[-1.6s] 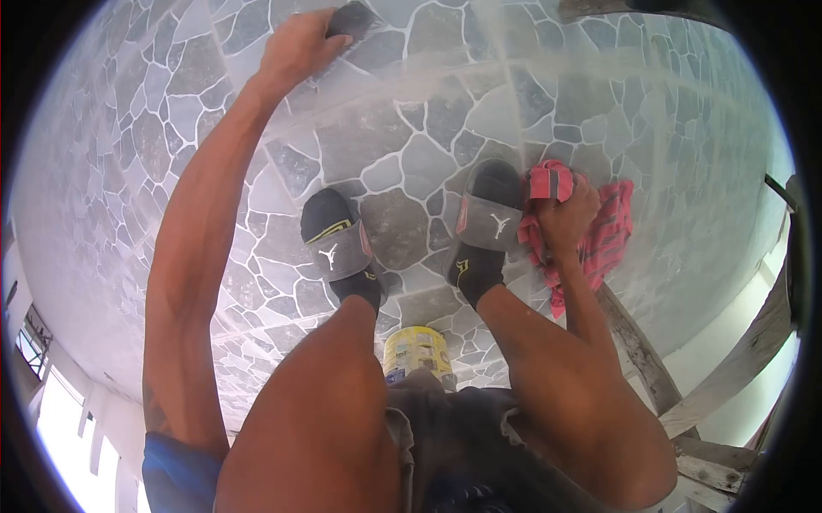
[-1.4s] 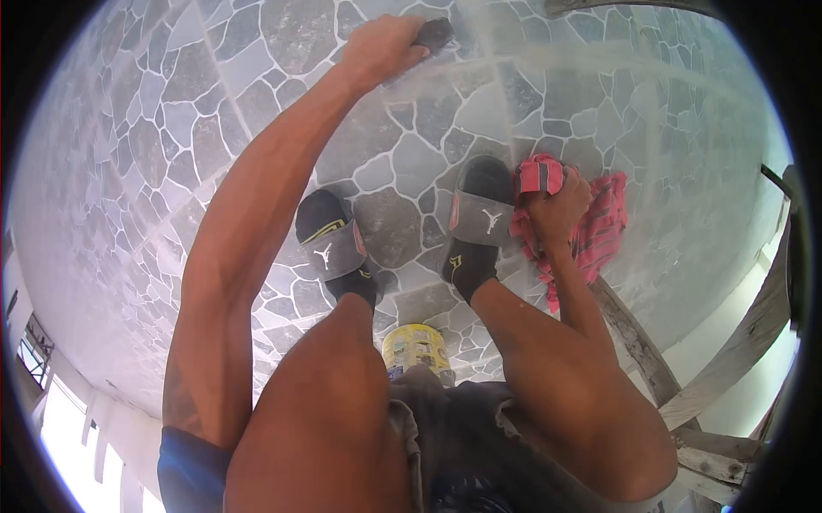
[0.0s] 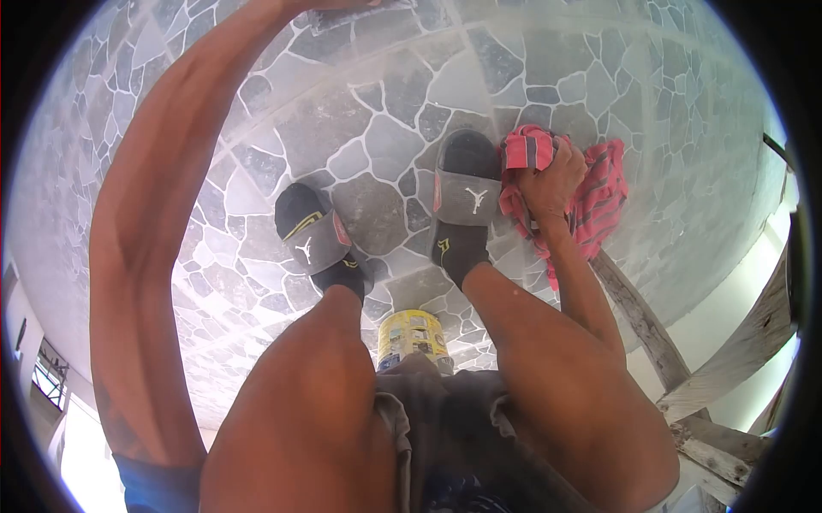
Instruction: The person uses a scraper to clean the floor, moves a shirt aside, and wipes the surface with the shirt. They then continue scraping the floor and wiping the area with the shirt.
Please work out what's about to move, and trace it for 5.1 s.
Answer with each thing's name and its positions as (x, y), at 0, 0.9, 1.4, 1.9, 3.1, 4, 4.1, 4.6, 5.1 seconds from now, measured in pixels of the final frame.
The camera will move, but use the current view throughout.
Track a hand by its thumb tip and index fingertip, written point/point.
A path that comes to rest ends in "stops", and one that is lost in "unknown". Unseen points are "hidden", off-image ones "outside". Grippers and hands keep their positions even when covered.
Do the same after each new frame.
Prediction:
black-handled metal scraper: hidden (309, 37) (301, 61) (232, 91) (334, 160) (283, 144) (283, 143) (275, 146) (294, 126)

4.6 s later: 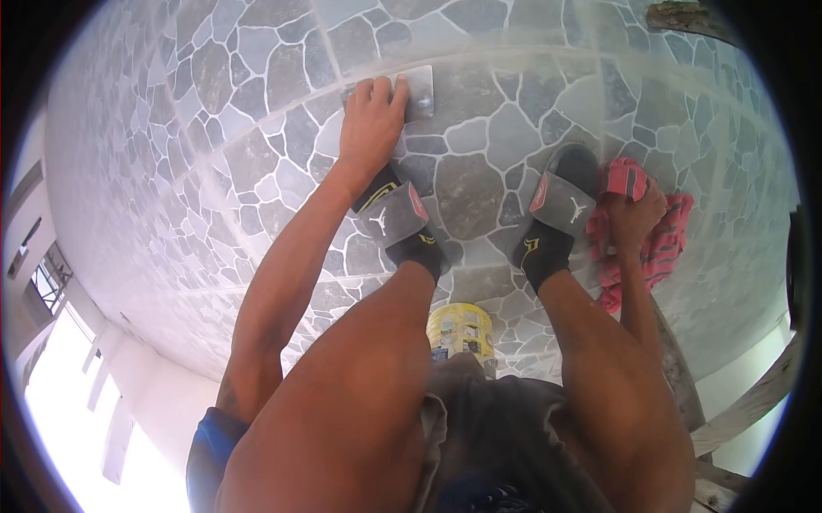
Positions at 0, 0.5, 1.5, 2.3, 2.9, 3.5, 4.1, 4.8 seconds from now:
black-handled metal scraper: (403, 95) (431, 83) (354, 39) (442, 61) (512, 71) (541, 79) (515, 89) (515, 94)
left hand: (389, 108)/(405, 76) (418, 100)/(443, 68) (343, 49)/(336, 46) (420, 76)/(433, 60) (505, 95)/(521, 73) (522, 100)/(543, 72) (504, 109)/(522, 79) (515, 98)/(527, 79)

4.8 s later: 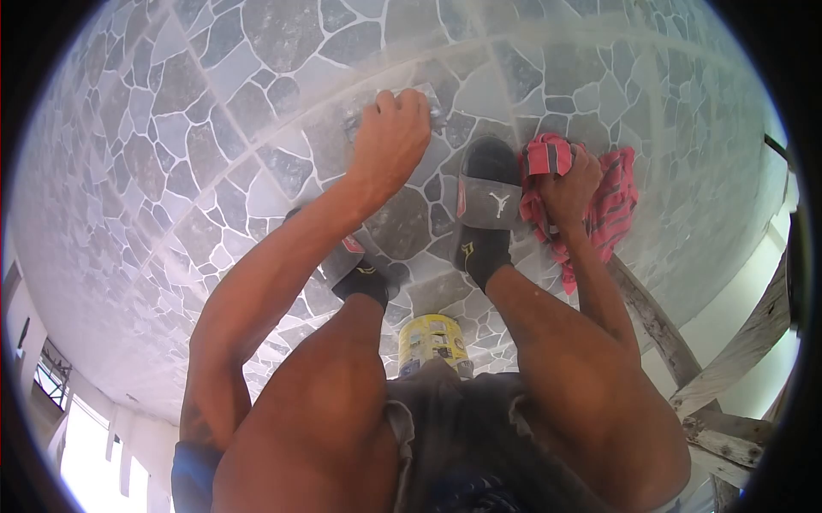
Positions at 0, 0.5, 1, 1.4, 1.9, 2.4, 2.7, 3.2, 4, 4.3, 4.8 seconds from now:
black-handled metal scraper: (403, 113) (429, 74) (440, 80) (451, 74) (341, 125) (327, 115) (241, 184) (209, 230) (224, 249) (236, 255) (253, 260)
pink striped shirt: (586, 200) (587, 202) (587, 203) (587, 201) (584, 203) (583, 201) (578, 196) (468, 104) (316, 94) (483, 40) (356, 115)
left hand: (405, 117)/(411, 94) (426, 90)/(432, 76) (455, 90)/(460, 81) (459, 85)/(463, 73) (340, 139)/(347, 108) (329, 128)/(339, 105) (240, 196)/(242, 174) (217, 239)/(210, 232) (223, 249)/(222, 242) (232, 254)/(233, 247) (244, 258)/(249, 254)
right hand: (547, 157)/(572, 143) (546, 163)/(574, 145) (547, 163)/(575, 143) (548, 156)/(575, 140) (548, 161)/(573, 141) (548, 162)/(572, 143) (577, 130)/(591, 121) (376, 88)/(390, 69) (268, 151)/(261, 131) (439, 54)/(466, 38) (287, 135)/(290, 114)

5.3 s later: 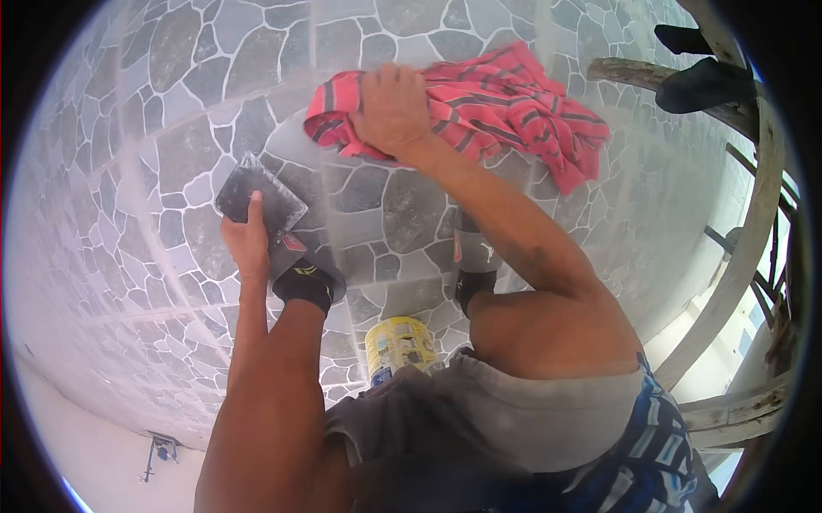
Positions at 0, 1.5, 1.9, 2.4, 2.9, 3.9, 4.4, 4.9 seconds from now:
black-handled metal scraper: (259, 198) (294, 106) (427, 111) (423, 109) (424, 114) (424, 116) (442, 108) (454, 94)
pink striped shirt: (473, 113) (581, 247) stops
left hand: (254, 194)/(254, 192) (292, 115)/(317, 95) (431, 122)/(452, 96) (431, 117)/(459, 93) (433, 119)/(455, 91) (436, 118)/(460, 91) (450, 110)/(468, 98) (455, 98)/(472, 89)
right hand: (375, 99)/(396, 82) (560, 226)/(570, 229) (562, 225)/(570, 229) stops

